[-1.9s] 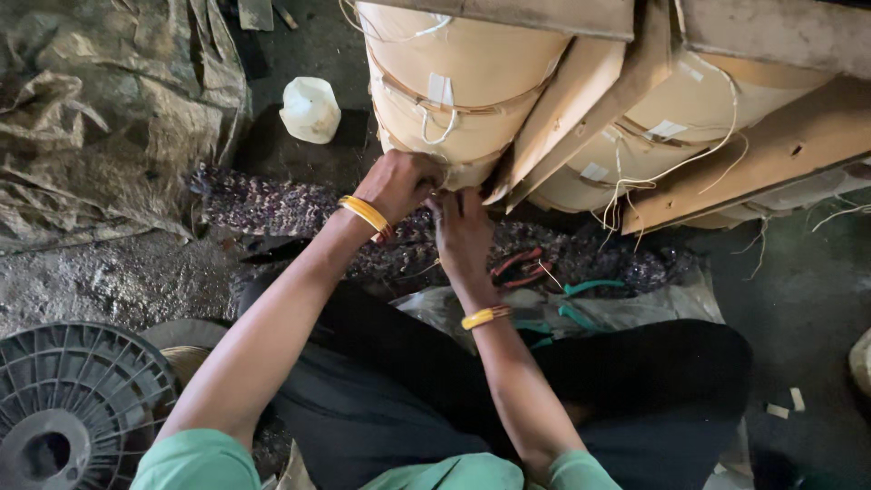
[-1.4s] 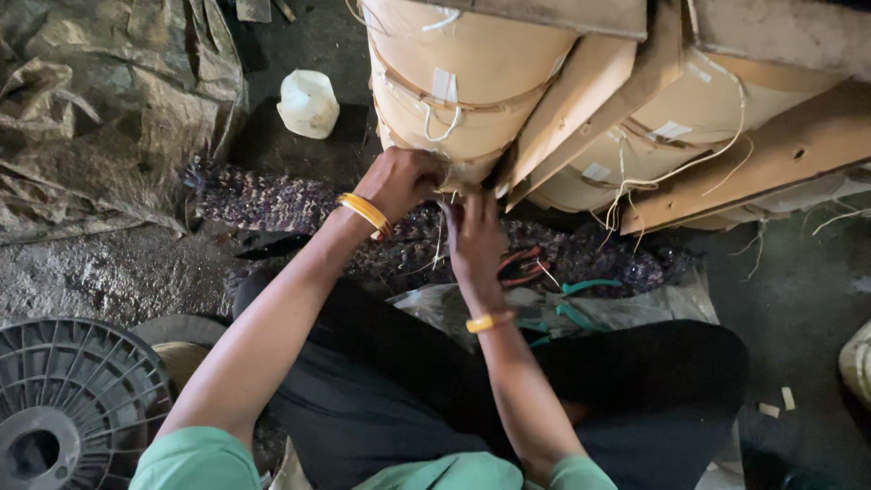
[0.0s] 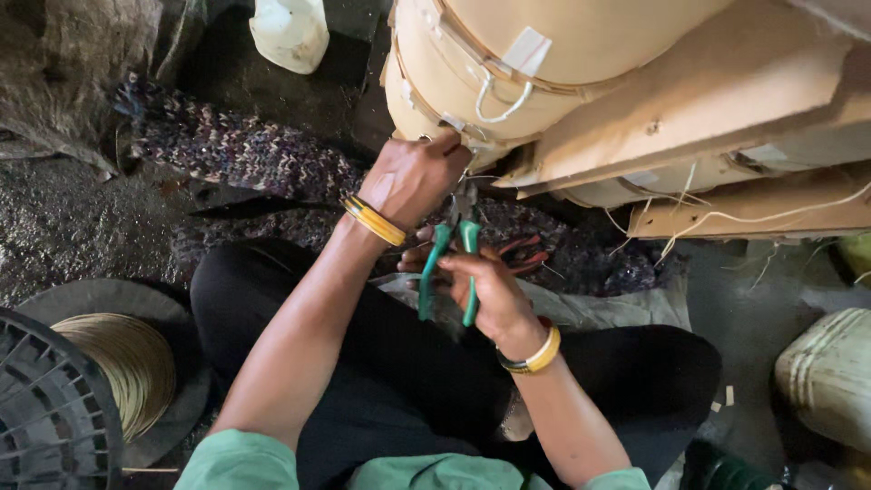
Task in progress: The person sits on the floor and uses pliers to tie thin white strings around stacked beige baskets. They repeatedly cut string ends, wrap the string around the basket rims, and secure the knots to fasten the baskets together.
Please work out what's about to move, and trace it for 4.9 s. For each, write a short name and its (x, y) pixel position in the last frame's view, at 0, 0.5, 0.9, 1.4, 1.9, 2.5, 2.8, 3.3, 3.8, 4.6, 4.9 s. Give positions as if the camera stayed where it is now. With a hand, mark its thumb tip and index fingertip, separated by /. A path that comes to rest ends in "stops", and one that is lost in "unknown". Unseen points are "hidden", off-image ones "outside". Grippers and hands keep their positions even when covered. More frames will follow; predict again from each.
green-handled cutting pliers: (453, 252) (431, 237) (485, 337) (610, 318) (700, 330) stops
small dark knife: hidden hidden hidden hidden hidden (617, 299) (685, 266) (627, 223) (617, 275) (632, 307) (691, 300)
left hand: (449, 169)/(454, 162) (443, 167)/(452, 158) (453, 176)/(450, 167) (464, 194)/(470, 176) (742, 252)/(783, 212) (717, 230)/(719, 221) (600, 261)/(601, 252) (600, 260)/(604, 273) (593, 262)/(597, 275) (614, 205)/(614, 213) (545, 318)/(543, 313)
right hand: (446, 260)/(425, 236) (431, 231)/(425, 230) (470, 336)/(466, 332) (573, 314)/(587, 294) (532, 306)/(529, 288) (620, 334)/(620, 308) (678, 289)/(683, 286) (668, 232)/(661, 220) (647, 260)/(649, 250) (644, 325)/(648, 316) (693, 312)/(691, 309)

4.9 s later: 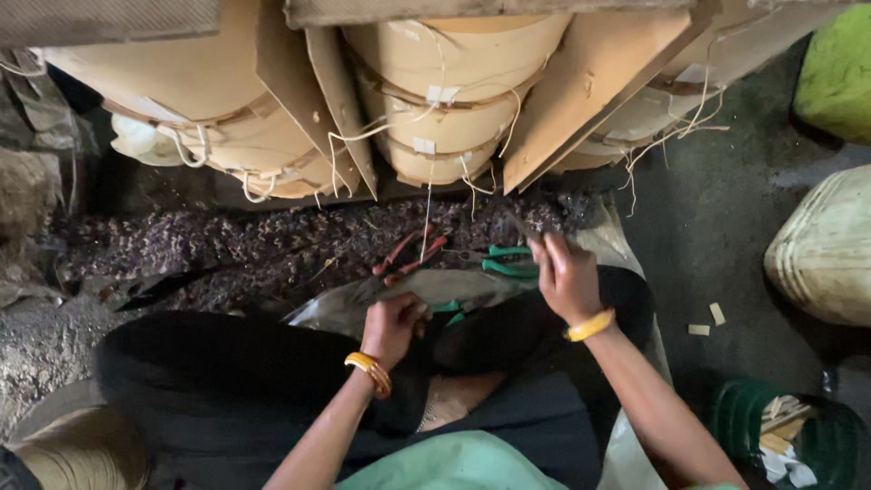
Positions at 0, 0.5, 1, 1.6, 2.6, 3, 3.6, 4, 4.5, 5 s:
green-handled cutting pliers: (506, 260) (506, 260) (506, 260) (506, 260) (506, 260) (506, 260) (498, 248) (484, 265) (508, 299) (507, 381)
small dark knife: (529, 233) (470, 179) (472, 209) (476, 245) (465, 292) hidden hidden hidden hidden hidden
long white sleeving tube: hidden hidden hidden hidden hidden hidden outside outside (361, 255) (389, 350)
left hand: (420, 294)/(422, 290) (466, 210)/(474, 219) (457, 216)/(464, 225) (446, 239)/(457, 236) (438, 244)/(446, 265) (365, 329)/(356, 311) outside outside (514, 150)/(577, 119) (442, 289)/(465, 266)
right hand: (536, 244)/(533, 241) (484, 184)/(474, 173) (485, 194)/(479, 187) (490, 227)/(487, 226) (478, 299)/(468, 287) (457, 295)/(445, 274) (494, 252)/(498, 207) (499, 249)/(502, 215) (486, 270)/(482, 268) (464, 332)/(452, 312)

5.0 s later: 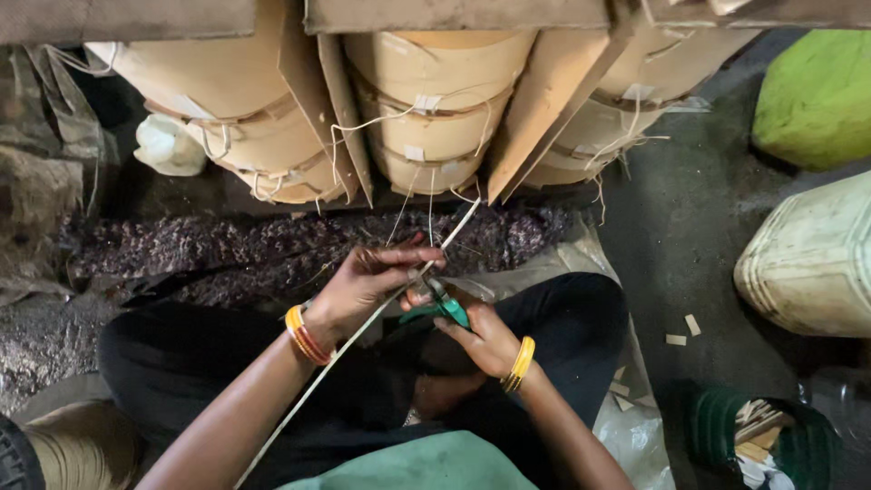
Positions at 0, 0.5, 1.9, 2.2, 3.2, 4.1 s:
green-handled cutting pliers: (448, 308) (426, 304) (382, 313) (384, 316) (469, 280) (498, 285)
long white sleeving tube: (365, 327) (353, 349) (295, 337) (310, 350) hidden hidden
short white sleeve piece: hidden hidden (377, 263) (383, 265) hidden (422, 273)
left hand: (414, 272)/(436, 254) (400, 292)/(425, 275) (341, 309)/(356, 282) (349, 314)/(365, 290) unknown
right hand: (436, 319)/(426, 300) (417, 318)/(415, 309) (377, 328)/(376, 305) (375, 331)/(370, 298) (462, 291)/(472, 262) (424, 289)/(424, 285)

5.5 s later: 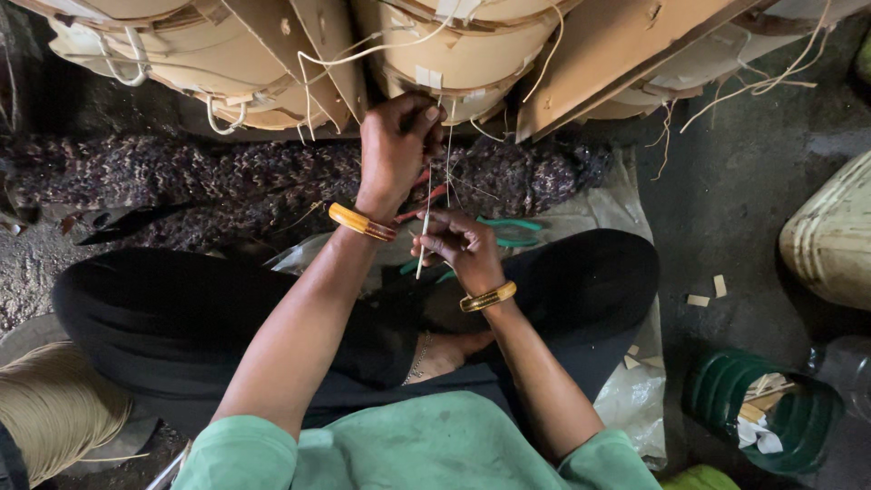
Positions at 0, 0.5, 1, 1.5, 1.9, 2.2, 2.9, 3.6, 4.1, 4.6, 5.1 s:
short white sleeve piece: (423, 245) (432, 208) (428, 181) (439, 146) (435, 134) (439, 111) (432, 121) (435, 120) (426, 118) stops
short white sleeve piece: hidden (433, 248) (433, 248) (433, 248) (433, 248) (433, 248) (433, 248) (474, 225) (471, 227) (469, 231) (461, 233)
left hand: (436, 108)/(441, 118) (441, 113)/(432, 108) (438, 112)/(439, 118) (445, 109)/(441, 118) (444, 111)/(436, 100) (437, 130)/(437, 142) (443, 104)/(460, 101) (445, 114)/(457, 116) (442, 108)/(452, 117) (443, 106)/(453, 114) (444, 104)/(455, 110)
right hand: (423, 238)/(422, 217) (435, 190)/(431, 186) (437, 146)/(426, 141) (439, 155)/(423, 169) (434, 165)/(428, 186) (437, 175)/(426, 176) (447, 214)/(447, 212) (457, 207)/(456, 190) (458, 201)/(456, 191) (456, 202)/(453, 198) (453, 196)/(450, 194)

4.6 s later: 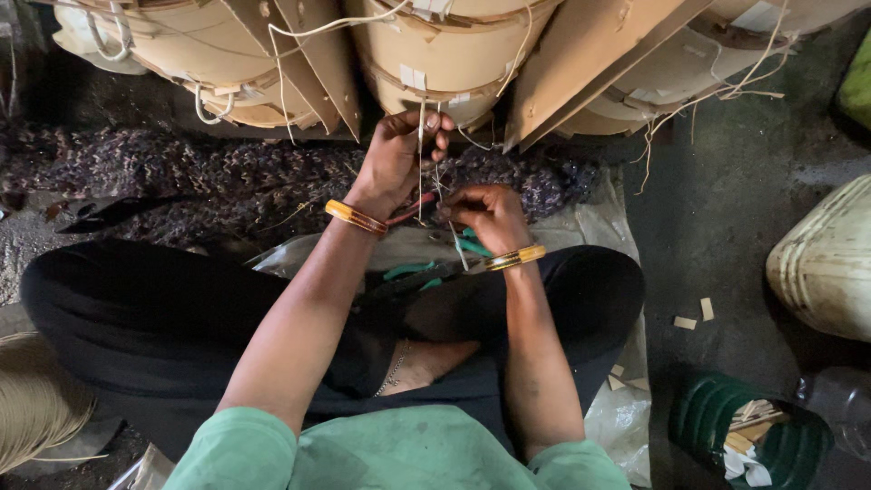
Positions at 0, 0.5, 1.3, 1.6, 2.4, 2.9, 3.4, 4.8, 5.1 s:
short white sleeve piece: (421, 129) (420, 126) (422, 125) (421, 126) (421, 126) (422, 121) (421, 122) (435, 107) (435, 119)
short white sleeve piece: (457, 242) (449, 244) (443, 181) (451, 179) (445, 171) (449, 131) (450, 129) (452, 112) (449, 131)
left hand: (436, 118)/(446, 126) (437, 116)/(448, 122) (441, 119)/(453, 123) (443, 120)/(453, 125) (440, 125)/(453, 128) (436, 115)/(451, 120) (439, 110)/(456, 117) (457, 143)/(444, 140) (455, 102)/(440, 96)
right hand: (446, 213)/(443, 209) (443, 206)/(441, 205) (443, 141)/(440, 135) (447, 136)/(443, 130) (445, 161)/(443, 147) (450, 166)/(446, 157) (453, 165)/(448, 158) (460, 159)/(453, 153) (448, 163)/(442, 155)

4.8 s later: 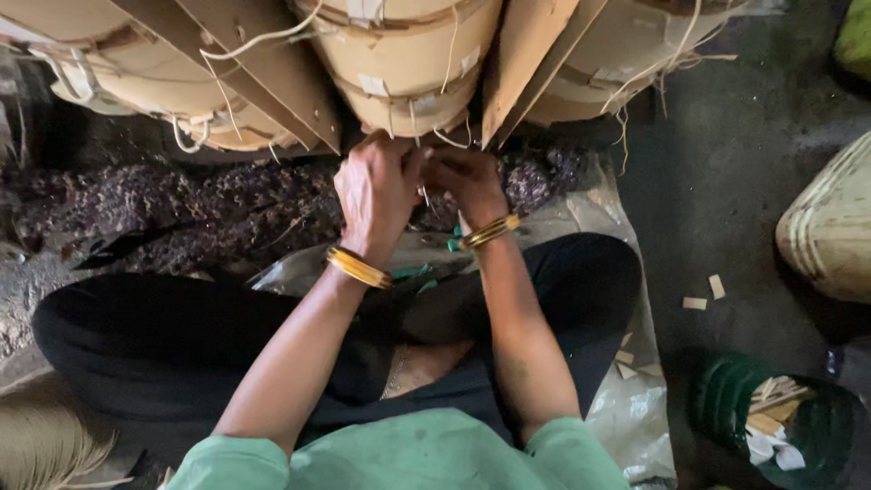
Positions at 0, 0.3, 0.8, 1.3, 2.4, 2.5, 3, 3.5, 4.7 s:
short white sleeve piece: (391, 122) (392, 134) (395, 151) (397, 171) (404, 145) (403, 145) (397, 145) (398, 148) hidden
short white sleeve piece: (414, 125) (411, 144) (418, 136) (417, 151) (415, 133) (414, 134) (408, 140) (409, 141) hidden
left hand: (416, 154)/(404, 153) (412, 116)/(398, 112) (387, 139)/(398, 136) (397, 147)/(400, 136) (387, 139)/(403, 127) stops
right hand: (428, 169)/(423, 165) (416, 174)/(411, 167) (424, 149)/(417, 143) (419, 157)/(413, 145) (425, 152)/(417, 147) (425, 157)/(428, 142) (410, 150)/(404, 166) (413, 141)/(409, 159) (411, 151)/(410, 159)

